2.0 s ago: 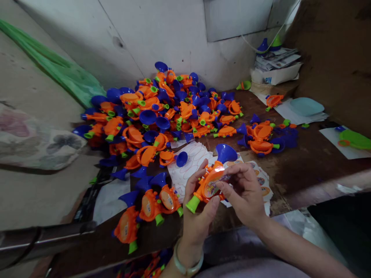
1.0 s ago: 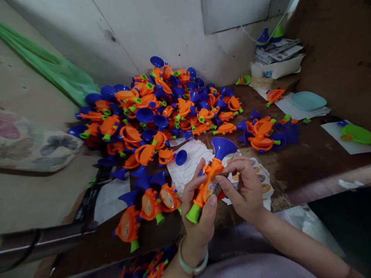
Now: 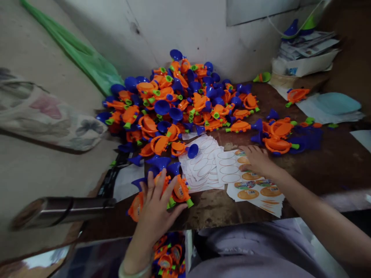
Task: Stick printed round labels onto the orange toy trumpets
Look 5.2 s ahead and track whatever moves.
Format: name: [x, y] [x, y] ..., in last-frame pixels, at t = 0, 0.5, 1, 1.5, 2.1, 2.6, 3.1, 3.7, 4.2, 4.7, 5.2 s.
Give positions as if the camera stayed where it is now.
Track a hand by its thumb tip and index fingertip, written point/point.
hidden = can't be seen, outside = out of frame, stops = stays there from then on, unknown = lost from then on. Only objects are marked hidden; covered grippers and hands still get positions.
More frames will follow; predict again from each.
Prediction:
orange toy trumpet: [179, 149] [179, 149] [179, 149] [179, 149] [179, 149] [179, 149] [179, 149] [179, 149] [179, 149] [181, 149] [194, 150]
partly used sticker sheet: [235, 165] [234, 192] [243, 194] [239, 189] [237, 193] [241, 204] [240, 202] [248, 200] [232, 182] [226, 172] [226, 172]
orange oval sticker: hidden hidden hidden hidden hidden hidden hidden [250, 183] [244, 191] [236, 201] [247, 183]
colourful oval sticker: hidden hidden hidden hidden [236, 168] [253, 182] hidden hidden hidden hidden [274, 136]
left hand: [181, 197]/[179, 178] [231, 173]/[229, 152] [237, 178]/[233, 159] [240, 181]/[233, 166] [232, 165]/[229, 155] [237, 170]/[234, 160] [240, 166]/[235, 157] [247, 166]/[239, 158] [221, 146]/[222, 143] [193, 147]/[192, 141] [192, 151]/[187, 135]
right hand: [241, 166]/[237, 149] [235, 183]/[230, 159] [242, 177]/[241, 171] [246, 182]/[234, 187] [247, 182]/[239, 172] [251, 191]/[240, 191] [245, 183]/[243, 184] [246, 181]/[246, 182] unknown

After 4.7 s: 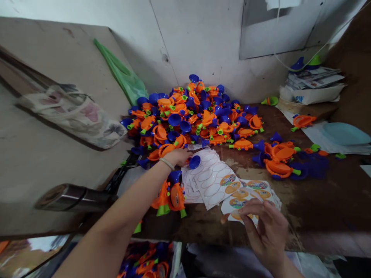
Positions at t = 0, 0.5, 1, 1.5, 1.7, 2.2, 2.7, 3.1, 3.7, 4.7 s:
orange toy trumpet: [184, 160] [192, 163] [218, 189] [225, 188] [227, 188] [226, 187] [226, 188] [233, 176] [213, 189] [218, 193]
orange oval sticker: [225, 219] [236, 201] [232, 192] [233, 192] [234, 192] [231, 193] [229, 195] [231, 182] hidden hidden
colourful oval sticker: hidden [265, 161] [254, 158] [253, 158] [254, 158] [258, 151] [255, 151] [268, 157] [227, 194] [222, 198]
left hand: [196, 159]/[195, 153] [192, 164]/[190, 149] [222, 210]/[214, 188] [224, 205]/[218, 189] [224, 203]/[218, 189] [223, 198]/[218, 192] [223, 200]/[219, 195] [216, 184]/[214, 173] [221, 199]/[208, 175] [228, 211]/[215, 182]
right hand: [246, 214]/[266, 202] [250, 191]/[277, 168] [234, 188]/[263, 164] [235, 190]/[265, 166] [236, 190]/[267, 165] [239, 184]/[259, 169] [237, 182]/[245, 174] [246, 174]/[271, 154] [234, 184]/[240, 186] [228, 186]/[234, 188]

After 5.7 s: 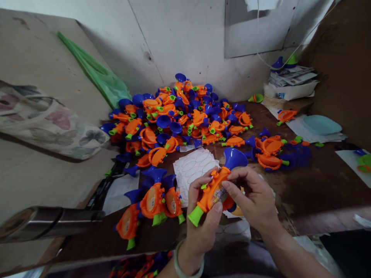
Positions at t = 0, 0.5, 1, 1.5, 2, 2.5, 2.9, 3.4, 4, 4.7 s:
orange toy trumpet: [152, 201] [152, 201] [152, 201] [152, 201] [132, 253] hidden hidden hidden hidden hidden
group of three orange toy trumpets: [151, 212] [151, 212] [151, 212] [146, 215] [123, 267] hidden hidden hidden hidden hidden
orange toy trumpet: [214, 191] [202, 186] [138, 202] [135, 207] [113, 260] hidden hidden hidden hidden hidden
partly used sticker sheet: hidden [213, 217] [219, 204] [220, 184] [219, 187] [219, 187] [219, 185] [218, 185] [210, 206] [216, 205]
colourful oval sticker: [219, 196] [204, 186] hidden hidden hidden hidden hidden hidden hidden hidden
orange oval sticker: hidden hidden [228, 222] [228, 210] [228, 199] [228, 199] [228, 199] [228, 198] hidden hidden
colourful oval sticker: hidden hidden [228, 209] [227, 199] [226, 189] [226, 189] [226, 189] [226, 187] [217, 208] [222, 207]
left hand: [218, 201]/[210, 183] [201, 193]/[194, 179] [144, 210]/[146, 189] [128, 215]/[119, 206] outside/[102, 264] [132, 273]/[135, 266] [219, 228]/[221, 203] [217, 232]/[219, 205] [212, 180]/[215, 177] [210, 180]/[214, 181]
right hand: [224, 181]/[226, 183] [212, 214]/[213, 188] [227, 190]/[230, 174] [194, 187]/[192, 172] outside/[141, 244] [195, 213]/[190, 200] [233, 183]/[232, 172] [231, 188]/[226, 173] [228, 200]/[218, 190] [232, 200]/[224, 204]

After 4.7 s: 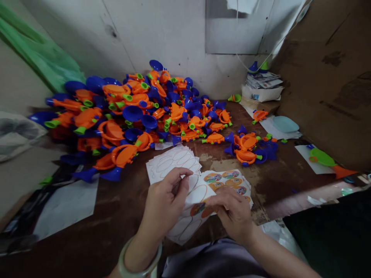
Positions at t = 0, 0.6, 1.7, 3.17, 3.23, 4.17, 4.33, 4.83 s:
orange toy trumpet: [126, 155] [126, 155] [126, 155] [126, 155] [126, 155] [212, 204] [216, 194] [193, 186]
partly used sticker sheet: [194, 205] [190, 211] [178, 210] [181, 180] [183, 178] [166, 173] stops
orange oval sticker: hidden [205, 214] [190, 216] hidden hidden hidden hidden [192, 191]
colourful oval sticker: [200, 207] [197, 208] [202, 173] hidden hidden hidden [235, 130] [215, 142]
left hand: [187, 179]/[192, 179] [186, 180]/[193, 174] [175, 168]/[173, 167] [185, 146]/[182, 143] [188, 147]/[185, 142] [192, 192]/[212, 184] [225, 257]/[213, 183] [189, 206]/[177, 173]
right hand: [212, 197]/[202, 202] [205, 195]/[204, 192] [209, 198]/[211, 175] [216, 208]/[210, 212] [215, 208]/[210, 210] unknown

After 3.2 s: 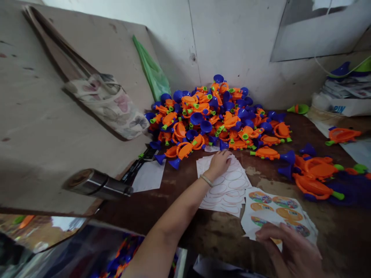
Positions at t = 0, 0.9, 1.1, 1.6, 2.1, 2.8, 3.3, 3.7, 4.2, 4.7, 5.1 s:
orange toy trumpet: [185, 151] [265, 231] [274, 222] [242, 200] [245, 207] [246, 204] [243, 203] [248, 203] [249, 201] [246, 200] [250, 202]
partly used sticker sheet: [226, 185] [221, 178] stops
orange oval sticker: hidden hidden hidden [260, 206] [251, 211] [252, 208] [250, 209] [249, 210] hidden hidden hidden
colourful oval sticker: hidden hidden [322, 154] [296, 163] [271, 165] [269, 165] [265, 165] [261, 166] [243, 191] [252, 215] [246, 211]
left hand: [236, 156]/[232, 151] [249, 207]/[266, 206] outside/[272, 207] [246, 221]/[231, 181] [254, 233]/[241, 188] [247, 212]/[238, 187] [244, 214]/[235, 190] [243, 210]/[236, 183] [257, 228]/[231, 176] [250, 226]/[237, 183] [254, 229]/[242, 186]

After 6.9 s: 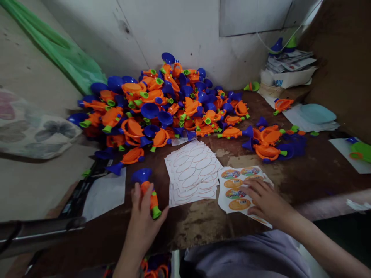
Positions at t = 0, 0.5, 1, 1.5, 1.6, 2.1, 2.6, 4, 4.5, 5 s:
sheet of oval printed stickers: [242, 189] [243, 190] [241, 208] [238, 187] [236, 183] [227, 190] [226, 205] [241, 190] [232, 167] [232, 167]
colourful oval sticker: [182, 194] [145, 199] stops
left hand: [164, 202]/[154, 183] [211, 198]/[210, 186] [220, 179]/[218, 175] [227, 200]/[222, 179] [225, 202]/[221, 179] [226, 200]/[229, 205] [218, 192]/[218, 202] [240, 176]/[231, 183] [214, 137]/[211, 126] [206, 128]/[213, 114]
right hand: [246, 200]/[238, 191] [259, 203]/[241, 197] [263, 214]/[249, 215] [250, 197]/[246, 183] [251, 194]/[247, 183] [241, 191]/[233, 184] [235, 229]/[223, 234] [250, 191]/[243, 187] [244, 213]/[239, 219] [258, 183]/[290, 161]

